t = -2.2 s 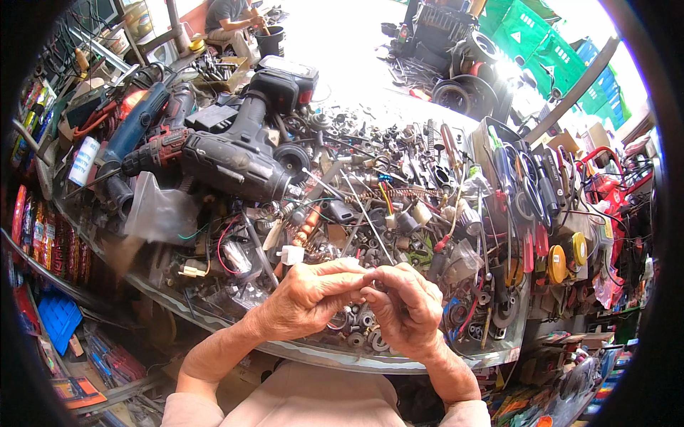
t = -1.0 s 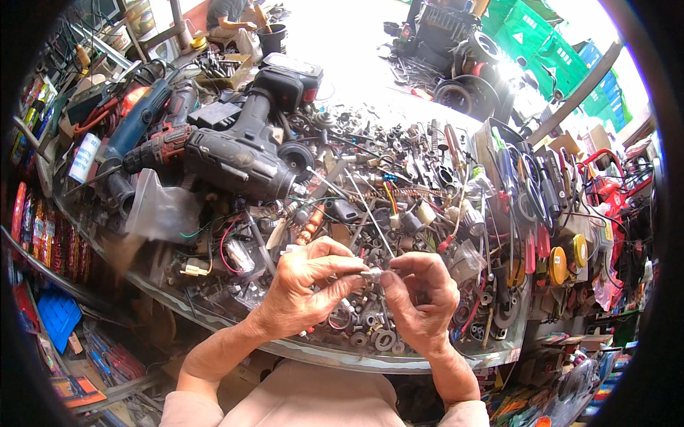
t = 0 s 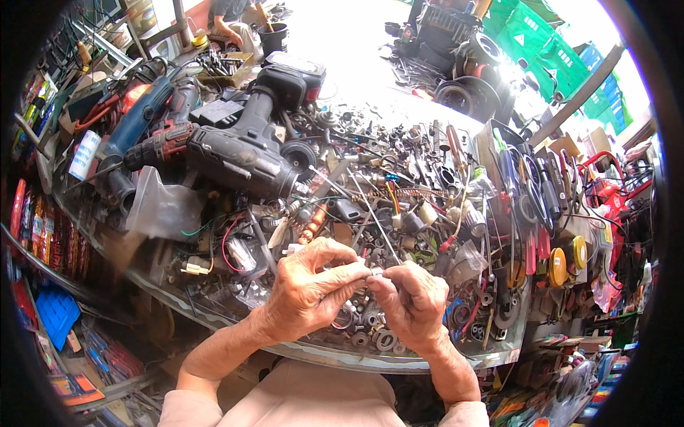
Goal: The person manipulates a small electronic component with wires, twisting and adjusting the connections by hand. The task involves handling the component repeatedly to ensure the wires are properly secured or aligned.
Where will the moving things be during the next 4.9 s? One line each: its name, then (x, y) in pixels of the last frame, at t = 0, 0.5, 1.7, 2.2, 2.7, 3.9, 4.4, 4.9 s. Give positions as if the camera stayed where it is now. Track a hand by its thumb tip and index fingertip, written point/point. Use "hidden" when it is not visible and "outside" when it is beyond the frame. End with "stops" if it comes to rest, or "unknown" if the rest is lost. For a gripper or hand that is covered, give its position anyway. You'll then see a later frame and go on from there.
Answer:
long dark bolt: hidden hidden hidden hidden hidden (411, 254) (412, 275) (409, 283)
thin brass-colored bolt: (366, 273) (368, 273) (355, 245) (354, 239) (358, 258) hidden hidden hidden
small silver metal sleeve: (376, 272) (380, 273) hidden hidden hidden hidden (443, 260) (436, 268)
long coil spring: (415, 192) (415, 192) hidden (391, 193) (401, 207) stops
left hand: (360, 282)/(368, 266) (361, 284)/(367, 265) (345, 264)/(360, 245) (345, 254)/(362, 241) (353, 267)/(363, 265) (391, 270)/(379, 265) (386, 296)/(395, 296) (386, 299)/(393, 298)
right hand: (371, 284)/(383, 279) (370, 285)/(381, 256) (409, 208)/(412, 204) (410, 214)/(414, 210) (419, 244)/(427, 240) (445, 242)/(440, 238) (428, 273)/(418, 249) (432, 273)/(424, 252)

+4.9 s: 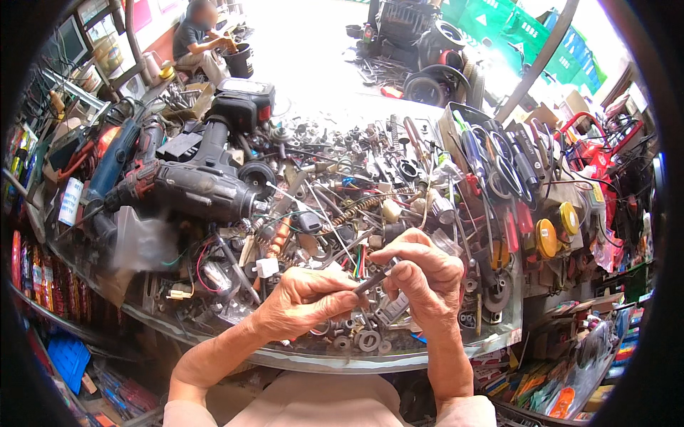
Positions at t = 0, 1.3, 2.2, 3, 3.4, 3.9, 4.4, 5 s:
long dark bolt: (371, 282) (363, 280) (353, 303) (349, 310) (349, 304) (359, 290) (366, 292) (367, 295)
small silver metal sleeve: (392, 264) (370, 257) hidden (366, 276) (370, 257) (374, 261) (379, 265) (377, 270)
left hand: (353, 301)/(362, 299) (357, 309)/(357, 309) (351, 331)/(357, 317) (350, 309)/(354, 309) (344, 300)/(361, 315) (353, 308)/(362, 327) (354, 314)/(371, 318) (363, 323)/(363, 334)
right hand: (388, 270)/(378, 250) (379, 250)/(360, 263) (343, 317)/(357, 290) (363, 279)/(353, 275) (379, 252)/(354, 266) (374, 255)/(359, 274) (381, 260)/(366, 272) (380, 263)/(363, 276)

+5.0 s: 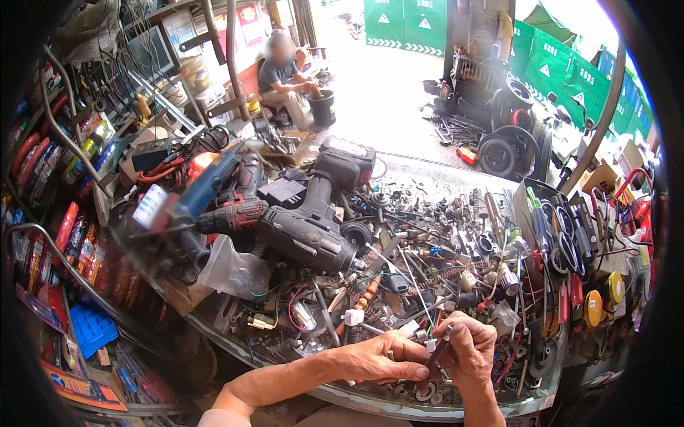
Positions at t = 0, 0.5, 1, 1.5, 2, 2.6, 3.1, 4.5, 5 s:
long dark bolt: (438, 350) (441, 348) (440, 350) (435, 344) (432, 346) (432, 349) (431, 341) (432, 343) (469, 331)
small silver metal sleeve: (451, 330) (456, 324) (452, 323) (449, 322) (448, 327) (447, 332) (445, 325) (446, 327) (472, 319)
left hand: (430, 372)/(426, 382) (428, 373)/(434, 370) (428, 377)/(426, 377) (426, 359)/(424, 367) (427, 368)/(429, 370) (425, 370)/(428, 362) (429, 362)/(430, 352) (425, 360)/(428, 357) (369, 277)/(429, 292)
right hand: (455, 325)/(438, 334) (462, 319)/(443, 332) (459, 323)/(438, 335) (457, 317)/(434, 328) (451, 323)/(429, 331) (441, 339)/(430, 332) (443, 332)/(434, 314) (453, 324)/(427, 326) (446, 324)/(450, 318)

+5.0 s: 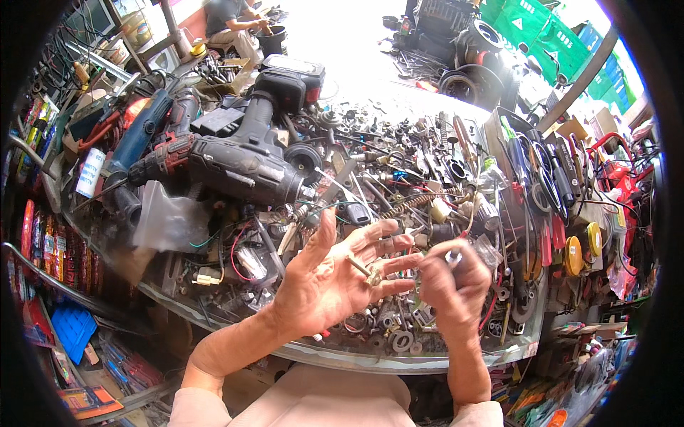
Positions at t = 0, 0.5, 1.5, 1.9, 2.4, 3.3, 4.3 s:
long dark bolt: (450, 272) (413, 284) (431, 306) (475, 288) (431, 281) (353, 241) (380, 248)
thin brass-colored bolt: (360, 267) (382, 261) (405, 280) (410, 282) hidden hidden hidden
small silver metal sleeve: (453, 257) (419, 295) (440, 308) (497, 274) (439, 264) hidden hidden
left hand: (319, 208)/(397, 224) (362, 250)/(401, 231) (384, 276)/(388, 266) (386, 280)/(379, 265) (387, 276)/(391, 261) (365, 252)/(354, 243) (385, 261)/(385, 231)
right hand: (421, 264)/(425, 256) (380, 286)/(401, 260) (381, 299)/(399, 267) (449, 266)/(449, 243) (397, 267)/(407, 246) (425, 219)/(424, 206) (406, 210)/(415, 209)

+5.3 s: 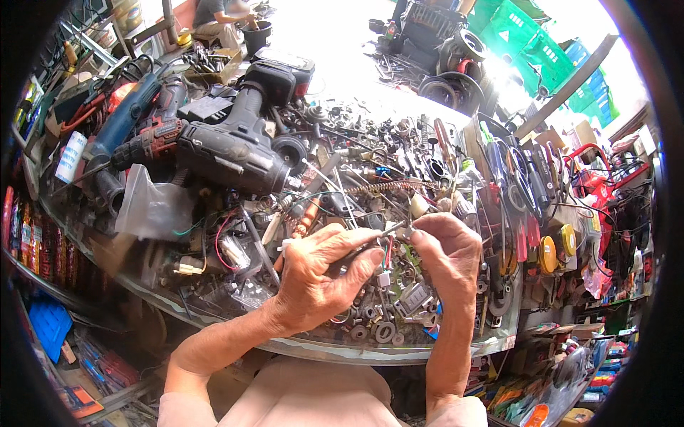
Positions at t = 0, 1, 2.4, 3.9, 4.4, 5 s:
long dark bolt: (369, 244) (378, 245) (376, 246) (384, 257) stops
small silver metal sleeve: hidden hidden (398, 234) (407, 243) (406, 244) (412, 250)
left hand: (377, 258)/(374, 233) (371, 255)/(371, 241) (372, 256)/(366, 249) (381, 267)/(384, 256) stops
right hand: (413, 232)/(415, 225) (401, 235)/(398, 240) (402, 240)/(394, 229) (391, 260)/(401, 240) (392, 258)/(399, 240) (393, 257)/(405, 242)

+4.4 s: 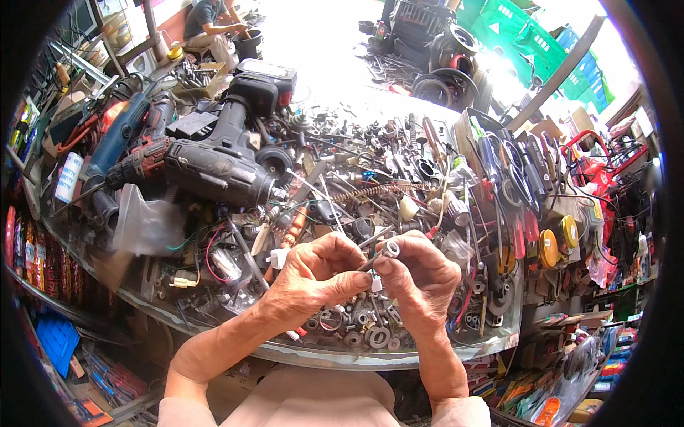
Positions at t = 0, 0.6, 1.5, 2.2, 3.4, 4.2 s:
left hand: (364, 268)/(369, 263) (368, 276)/(370, 263) (375, 285)/(375, 263) (368, 277)/(371, 263) (361, 261)/(368, 266) (358, 258)/(361, 263)
right hand: (378, 265)/(384, 246) (378, 263)/(390, 248) (387, 254)/(384, 244) (389, 253)/(386, 244) (453, 231)/(436, 227) (397, 239)/(401, 223)

